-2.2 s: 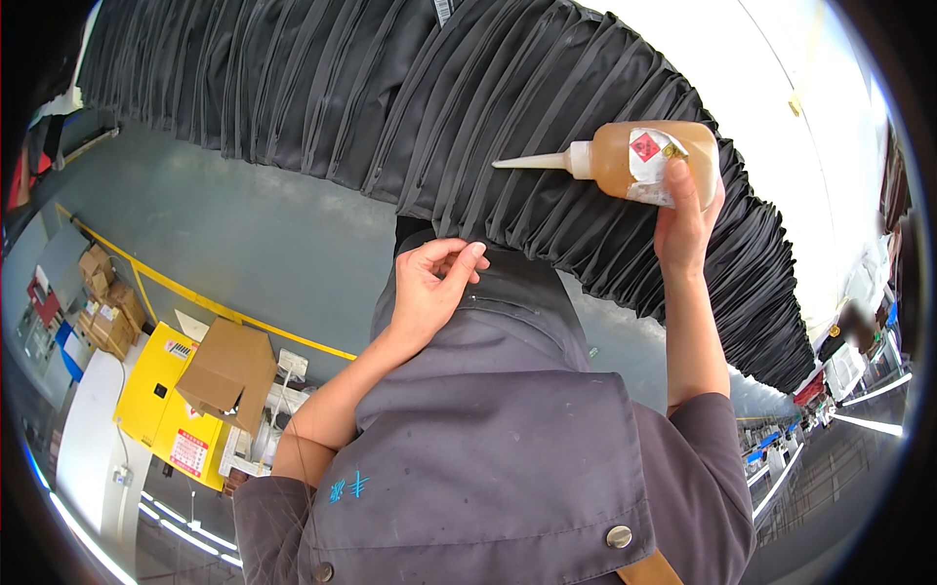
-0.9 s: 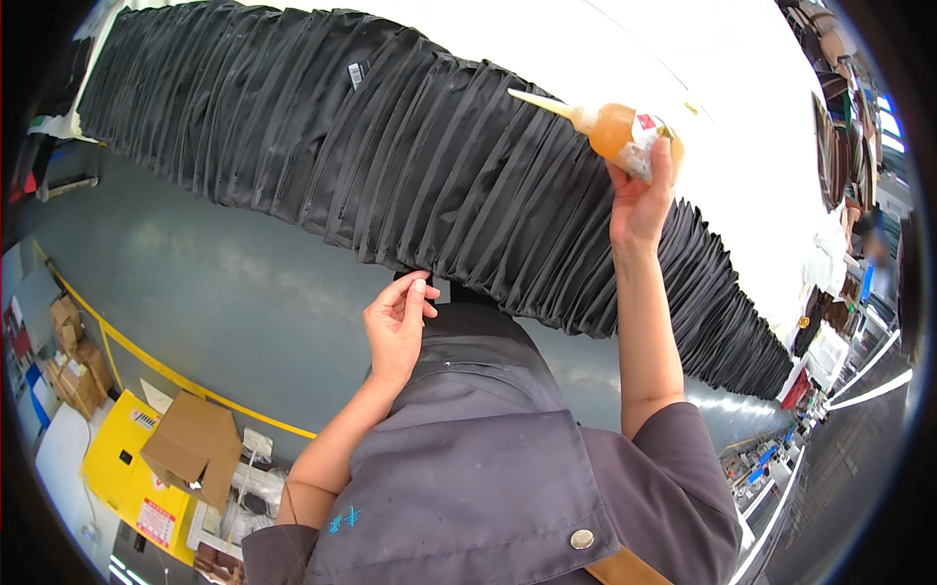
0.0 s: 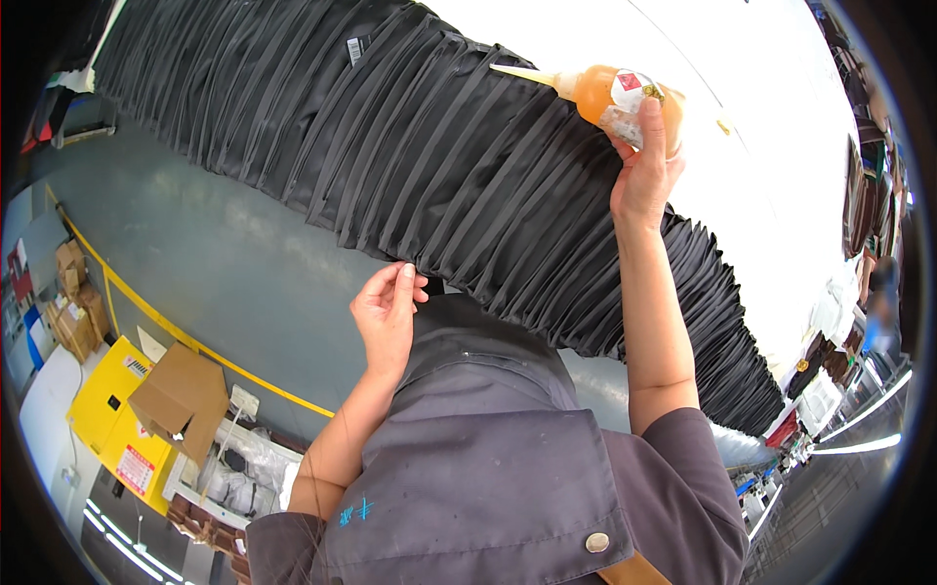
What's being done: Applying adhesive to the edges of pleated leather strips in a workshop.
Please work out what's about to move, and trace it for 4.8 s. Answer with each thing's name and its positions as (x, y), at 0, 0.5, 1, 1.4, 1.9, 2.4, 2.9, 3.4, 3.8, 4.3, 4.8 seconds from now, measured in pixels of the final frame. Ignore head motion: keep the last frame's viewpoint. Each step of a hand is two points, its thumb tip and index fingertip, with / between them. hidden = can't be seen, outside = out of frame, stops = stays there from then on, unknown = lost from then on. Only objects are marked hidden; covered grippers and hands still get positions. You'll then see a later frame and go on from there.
amber glue squeeze bottle with nozzle: (615, 102) (591, 123) (551, 170) (535, 209) (656, 129) (610, 117) (677, 137) (643, 115) (633, 120) (598, 152) (560, 192)
right hand: (654, 103)/(650, 91) (630, 119)/(627, 102) (582, 165)/(590, 144) (575, 196)/(569, 175) (701, 142)/(691, 124) (645, 122)/(645, 108) (714, 153)/(682, 124) (683, 121)/(673, 108) (670, 120)/(665, 108) (634, 150)/(634, 131) (588, 187)/(593, 166)

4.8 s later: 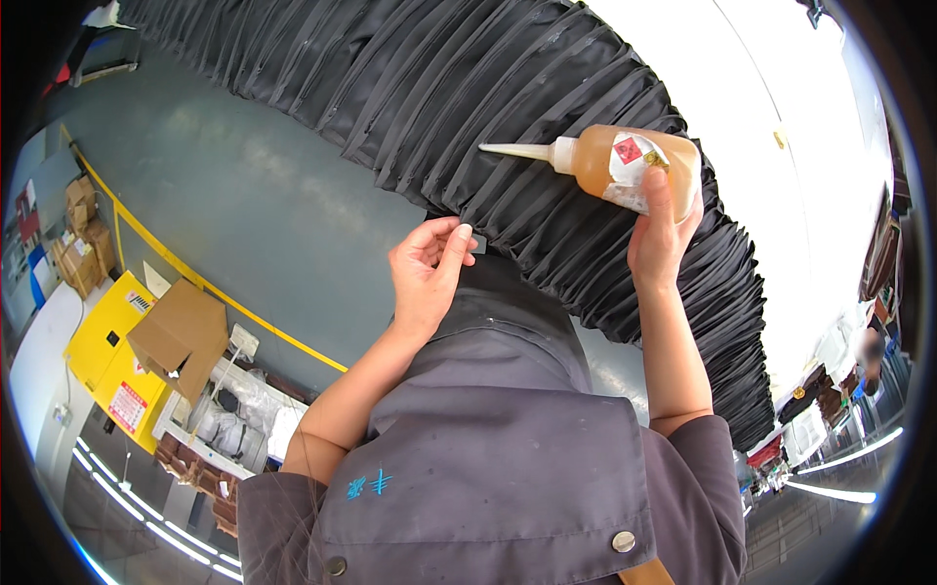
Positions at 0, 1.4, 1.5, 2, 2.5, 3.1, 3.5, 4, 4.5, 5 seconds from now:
amber glue squeeze bottle with nozzle: (622, 167) (711, 139) (704, 144) (669, 161) (622, 198) (747, 173) (733, 152) (712, 161) (680, 189) (628, 226)
right hand: (655, 168)/(659, 148) (749, 156)/(742, 136) (742, 157)/(734, 137) (704, 168)/(702, 145) (657, 201)/(658, 176) (783, 198)/(776, 175) (769, 170)/(762, 150) (748, 174)/(741, 154) (709, 199)/(717, 176) (659, 233)/(667, 211)

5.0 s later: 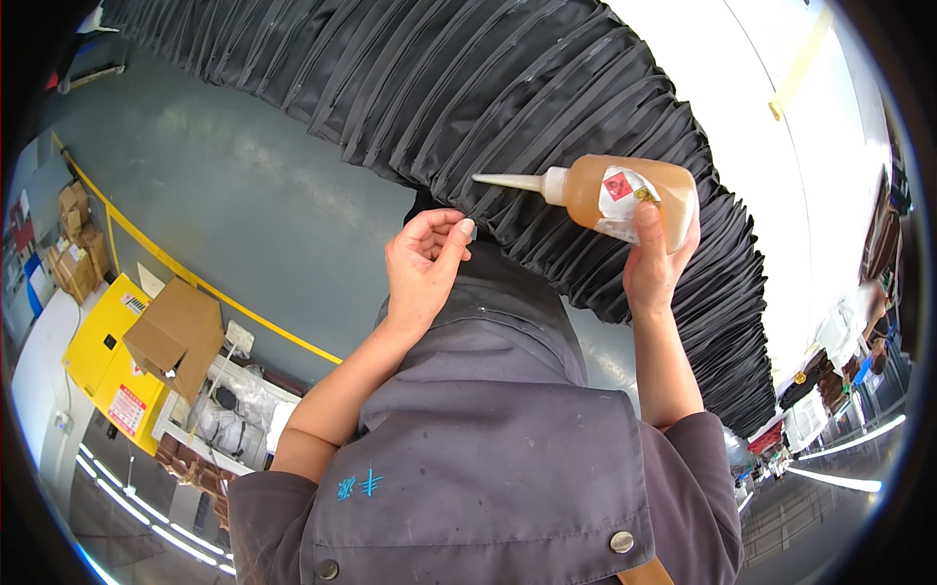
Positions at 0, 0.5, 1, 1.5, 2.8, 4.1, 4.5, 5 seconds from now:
amber glue squeeze bottle with nozzle: (615, 196) (757, 165) (732, 134) (706, 157) (684, 190) (729, 170) (707, 174) (672, 197)
left hand: (468, 225)/(464, 219) (474, 242)/(474, 239) (473, 240)/(470, 239) (478, 238)/(475, 239) (480, 234)/(477, 238) (494, 257)/(488, 258) (494, 249)/(491, 253) (496, 247)/(493, 251)
right hand: (648, 202)/(657, 180) (790, 192)/(773, 167) (771, 151)/(763, 133) (746, 170)/(741, 148) (716, 213)/(720, 183) (766, 189)/(758, 167) (744, 190)/(740, 166) (706, 205)/(708, 181)

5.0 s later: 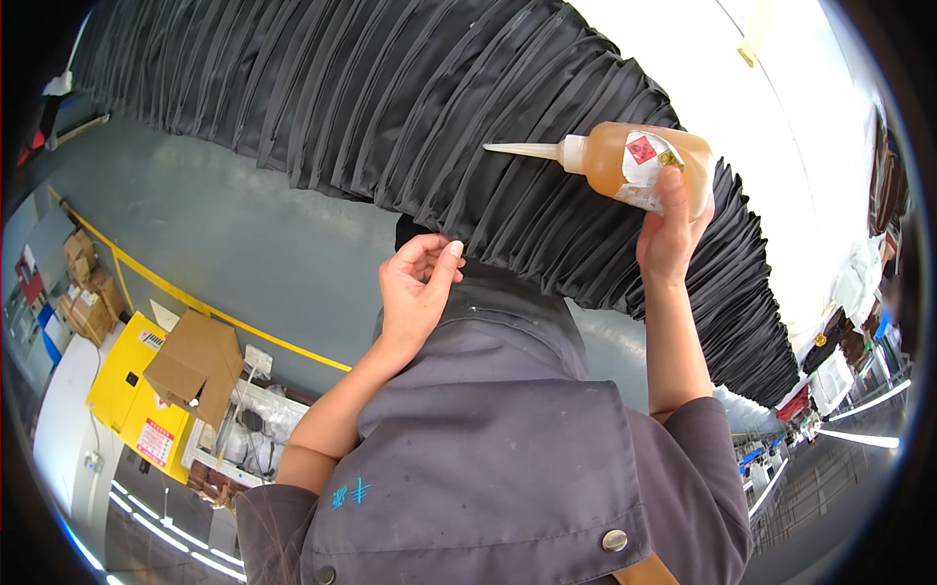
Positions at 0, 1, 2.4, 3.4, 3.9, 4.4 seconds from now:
amber glue squeeze bottle with nozzle: (634, 165) (754, 158) (739, 156) (680, 154) (638, 192) (702, 219)
left hand: (458, 246)/(457, 250) (467, 269)/(462, 259) (467, 264)/(462, 263) (470, 267)/(466, 266) (471, 266)/(468, 268) (479, 276)/(477, 270)
right hand: (671, 168)/(675, 142) (791, 188)/(767, 151) (781, 183)/(767, 152) (720, 164)/(716, 140) (673, 195)/(671, 169) (730, 202)/(697, 171)

